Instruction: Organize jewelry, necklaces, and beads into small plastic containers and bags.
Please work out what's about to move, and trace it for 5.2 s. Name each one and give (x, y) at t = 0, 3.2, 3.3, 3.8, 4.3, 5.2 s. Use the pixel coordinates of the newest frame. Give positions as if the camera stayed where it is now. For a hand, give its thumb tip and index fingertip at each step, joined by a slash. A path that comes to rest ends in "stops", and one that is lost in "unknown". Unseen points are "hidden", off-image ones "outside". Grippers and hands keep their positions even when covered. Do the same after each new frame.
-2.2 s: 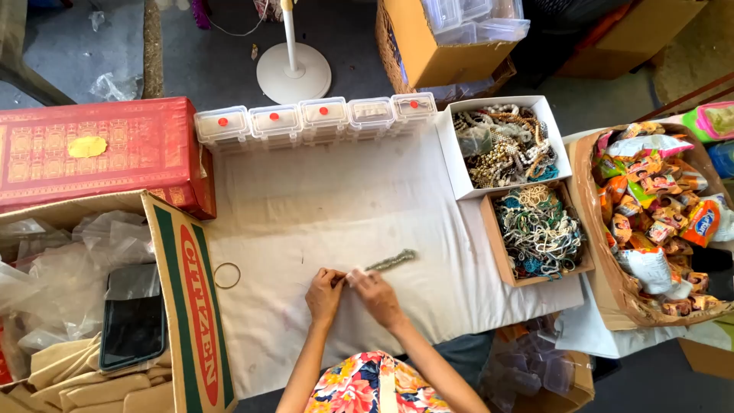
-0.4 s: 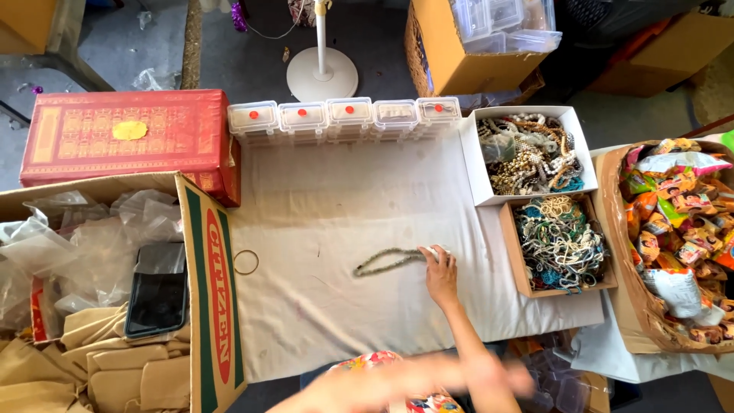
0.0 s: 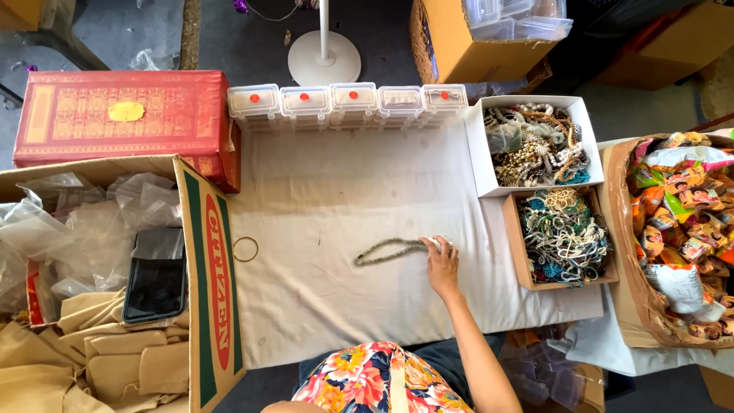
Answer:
small white cloth: (436, 244) (443, 257) (441, 251) (384, 208) (422, 206) (397, 210)
right hand: (430, 257)/(422, 238) (430, 265)/(422, 248) (431, 264)/(422, 245) (386, 253)/(383, 238) (436, 242)/(429, 227) (399, 251)/(399, 236)

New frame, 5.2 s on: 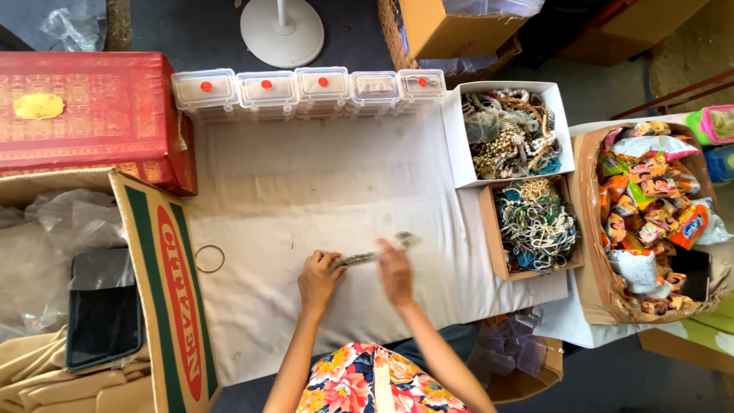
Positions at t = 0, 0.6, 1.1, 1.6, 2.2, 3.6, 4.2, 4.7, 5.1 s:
grey-green beaded necklace: (367, 256) (370, 254) (371, 253) (384, 257) (377, 242) (374, 237) (369, 241) (353, 231) (361, 249)
small white cloth: (391, 245) (408, 236) (409, 243) (463, 239) stops
left hand: (346, 269)/(339, 257) (344, 265)/(340, 262) (335, 264)/(334, 264) (356, 257)/(353, 257) (361, 236)/(372, 242) (367, 239)/(368, 219) (366, 234)/(371, 248) (338, 216)/(351, 210) (357, 235)/(359, 228)
right hand: (379, 257)/(379, 242) (400, 246)/(394, 230) (408, 249)/(397, 235) (412, 238)/(419, 226) (389, 221)/(386, 233) (370, 240)/(372, 232) (376, 240)/(369, 238) (360, 248)/(365, 238) (367, 245)/(364, 241)

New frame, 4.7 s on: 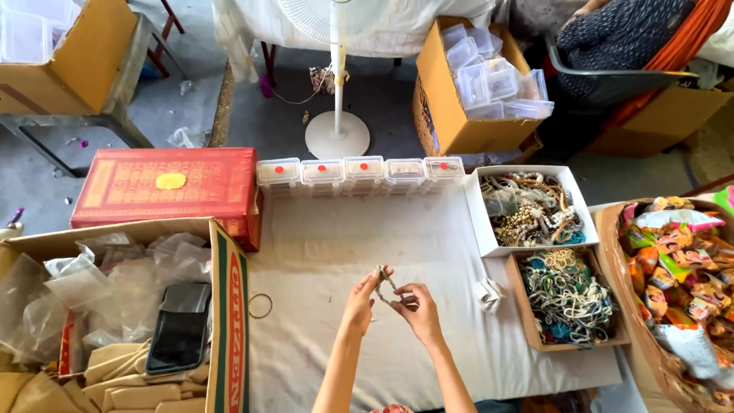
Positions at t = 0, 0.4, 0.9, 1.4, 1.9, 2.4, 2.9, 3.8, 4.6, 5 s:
grey-green beaded necklace: (387, 287) (393, 307) (403, 300) (401, 300) (391, 292) (399, 305) (393, 307) (409, 326) (400, 317) (402, 320)
left hand: (373, 272)/(385, 268) (390, 295)/(393, 290) (403, 300)/(403, 307) (395, 287)/(397, 301) (376, 275)/(388, 276) (399, 310)/(399, 302) (400, 312)/(396, 310) (419, 333)/(407, 322) (412, 333)/(406, 330) (411, 328)/(405, 327)
right hand: (392, 303)/(396, 294) (398, 299)/(395, 295) (406, 295)/(403, 295) (413, 291)/(410, 289) (395, 306)/(396, 297) (404, 306)/(402, 292) (401, 318)/(399, 304) (411, 313)/(403, 303) (407, 310)/(395, 307) (410, 309)/(402, 311)

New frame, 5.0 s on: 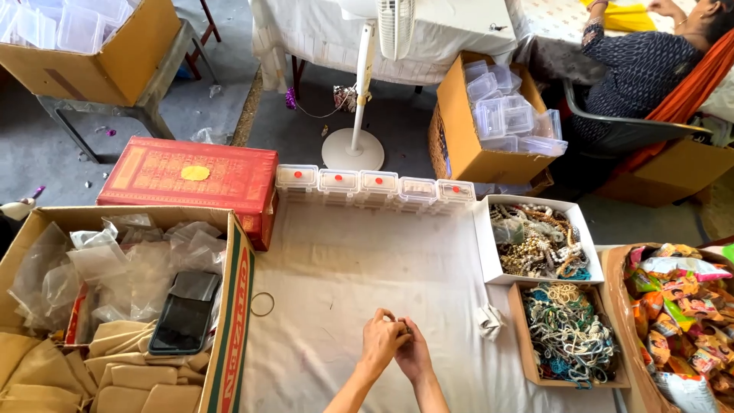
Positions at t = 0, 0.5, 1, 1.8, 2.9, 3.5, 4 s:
grey-green beaded necklace: (400, 328) (404, 328) (401, 338) hidden (399, 313) (397, 311) (392, 322)
left hand: (408, 336)/(403, 334) (409, 334)/(403, 331) (404, 333)/(402, 327) (379, 314)/(377, 314) (393, 322)/(392, 304) (391, 316)/(388, 304) (394, 332)/(382, 297)
right hand: (409, 318)/(401, 320) (407, 318)/(400, 319) (403, 326)/(395, 321) (397, 321)/(393, 299) (396, 325)/(405, 307) (403, 318)/(403, 311) (405, 325)/(406, 321)

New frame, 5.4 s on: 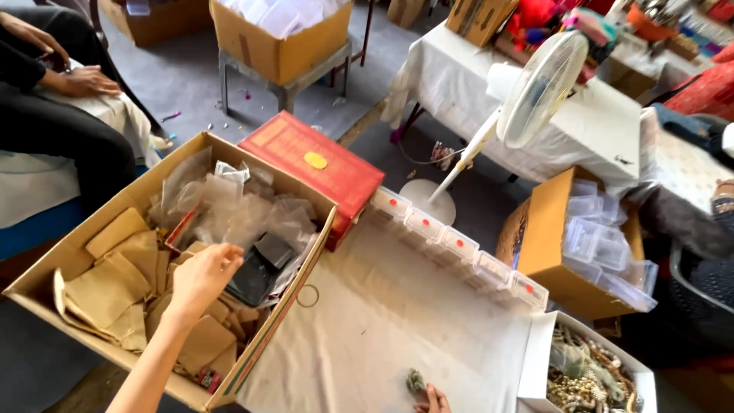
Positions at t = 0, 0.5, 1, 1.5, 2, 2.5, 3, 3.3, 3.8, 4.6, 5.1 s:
grey-green beaded necklace: (415, 382) (429, 378) (422, 371) (423, 366) (427, 371) (427, 371) hidden hidden hidden hidden hidden
small clear plastic bag: (273, 249) (273, 249) (290, 229) (329, 211) (443, 344) (432, 350) (425, 359) (431, 362) stops
left hand: (242, 262)/(240, 255) (266, 225)/(263, 221) (280, 230)/(273, 224) (325, 220)/(315, 196) (445, 335)/(455, 317) (424, 345)/(425, 332) (417, 343)/(415, 331) (424, 382)/(435, 341) stops
right hand: (431, 384)/(429, 382) (444, 383)/(442, 383) (440, 378)/(438, 376) (440, 372)/(437, 369) (460, 369)/(439, 352) (442, 363)/(436, 353) (432, 366)/(428, 359) (428, 367)/(438, 358) (432, 365)/(435, 359) (433, 365)/(438, 364) (432, 365)/(438, 366)

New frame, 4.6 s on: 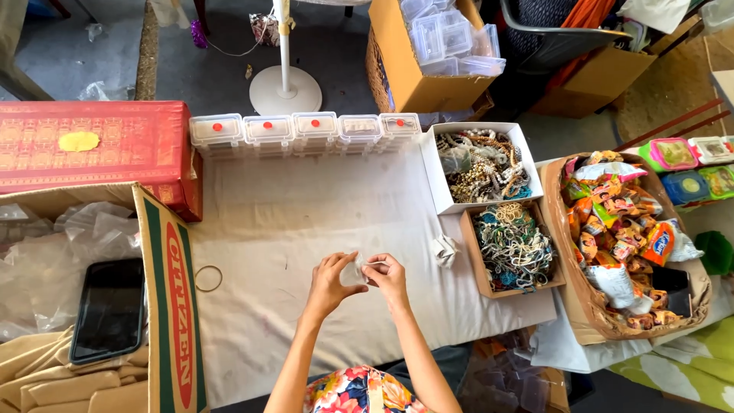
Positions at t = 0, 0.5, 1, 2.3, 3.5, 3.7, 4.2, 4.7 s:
left hand: (365, 290)/(354, 253) (367, 290)/(354, 252) (365, 286)/(355, 254) (351, 282)/(339, 248) (355, 285)/(345, 253) (354, 286)/(347, 253) (345, 290)/(353, 252) (358, 286)/(357, 250)
right hand: (365, 266)/(369, 261) (364, 266)/(371, 262) (364, 266)/(370, 264) (359, 283)/(355, 275) (355, 269)/(354, 257) (359, 266)/(354, 258) (355, 273)/(358, 259) (362, 270)/(363, 264)

